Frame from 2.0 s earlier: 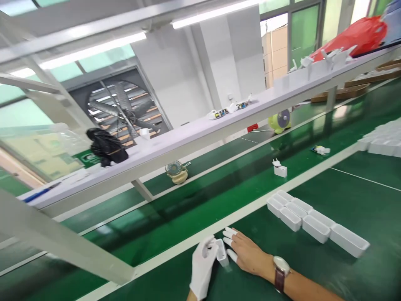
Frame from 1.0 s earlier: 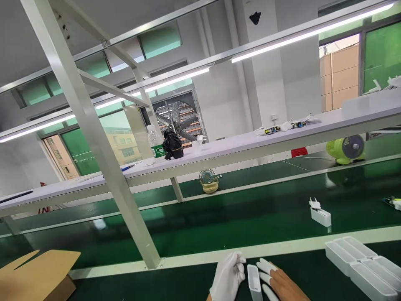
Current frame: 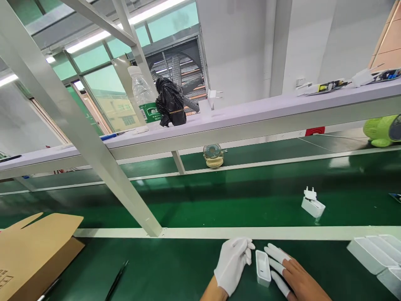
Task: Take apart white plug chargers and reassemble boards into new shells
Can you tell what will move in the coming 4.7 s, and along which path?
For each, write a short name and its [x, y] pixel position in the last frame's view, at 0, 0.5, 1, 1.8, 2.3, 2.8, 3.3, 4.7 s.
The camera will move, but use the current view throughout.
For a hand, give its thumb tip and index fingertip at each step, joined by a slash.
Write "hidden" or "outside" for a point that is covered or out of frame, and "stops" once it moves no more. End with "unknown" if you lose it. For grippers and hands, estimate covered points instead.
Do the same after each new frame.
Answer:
left hand: [247, 239]/[253, 243] [250, 241]/[254, 242] [250, 242]/[254, 244] [251, 245]/[255, 245] [256, 252]/[260, 253] [246, 244]/[253, 246] stops
right hand: [289, 285]/[276, 280] [278, 272]/[264, 258] [278, 270]/[264, 257] [282, 272]/[266, 255] [303, 293]/[295, 282] [296, 288]/[285, 277] [290, 281]/[270, 261] [292, 283]/[274, 272]

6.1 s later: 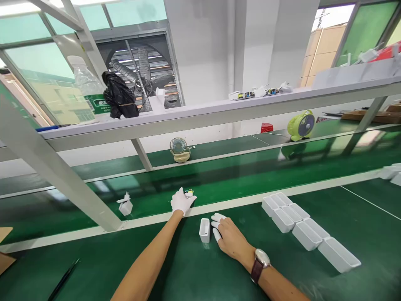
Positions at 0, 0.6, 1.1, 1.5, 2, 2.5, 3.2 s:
white plastic charger shell: [205, 230] [205, 230] [205, 230] [205, 230] [187, 237] [192, 242] [196, 257]
circuit board with white plug cap: [189, 194] [220, 271] [225, 276] [225, 276] [230, 272] [227, 261] [214, 253]
left hand: [196, 196]/[185, 188] [219, 276]/[225, 253] [213, 248]/[199, 214] [213, 256]/[205, 221] [196, 252]/[184, 220] [197, 254]/[189, 224] [198, 259]/[198, 261]
right hand: [218, 231]/[211, 226] [222, 224]/[215, 217] [233, 237]/[233, 244] [233, 248]/[232, 253] [222, 269]/[222, 245] [233, 268]/[225, 255] [220, 263]/[212, 240]

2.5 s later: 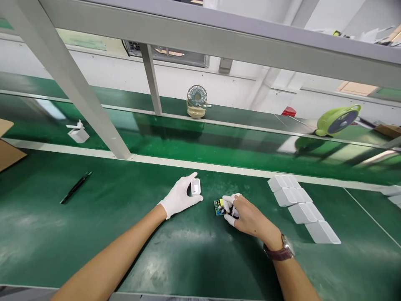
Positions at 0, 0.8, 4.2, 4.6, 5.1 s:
white plastic charger shell: [195, 187] [199, 199] hidden [201, 205] [202, 205]
circuit board with white plug cap: [224, 208] [219, 200] [212, 205] stops
left hand: [200, 198]/[196, 173] [201, 201]/[202, 202] unknown
right hand: [230, 214]/[224, 204] [223, 209]/[223, 191] [218, 214]/[215, 197] [217, 216]/[214, 208] [220, 214]/[215, 210]

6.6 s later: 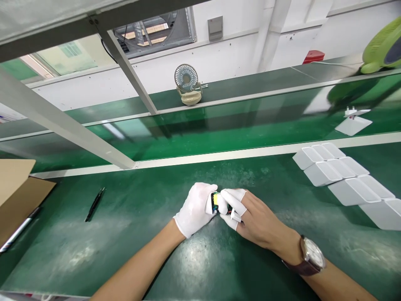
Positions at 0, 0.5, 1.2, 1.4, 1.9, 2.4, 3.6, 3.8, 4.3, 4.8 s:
white plastic charger shell: [210, 204] [209, 205] [211, 208] [215, 205] [219, 208] [221, 209] [216, 209] [209, 207] stops
circuit board with white plug cap: [221, 204] [220, 204] [221, 208] [213, 203] [213, 201] [206, 202] [201, 203] [204, 199] stops
left hand: [217, 204]/[219, 188] [217, 205]/[216, 189] [224, 211]/[223, 190] [223, 210]/[221, 197] [218, 210]/[215, 187] [213, 210]/[207, 205] [209, 215]/[209, 199] [195, 197]/[201, 181] [200, 192]/[204, 184] [196, 185]/[200, 182]
right hand: [230, 214]/[220, 201] [228, 216]/[220, 197] [224, 223]/[218, 196] [235, 215]/[226, 190] [228, 219]/[219, 199] [221, 215]/[213, 198] [221, 217]/[210, 209] [220, 211]/[208, 206] [213, 211]/[202, 205] [217, 212]/[206, 204]

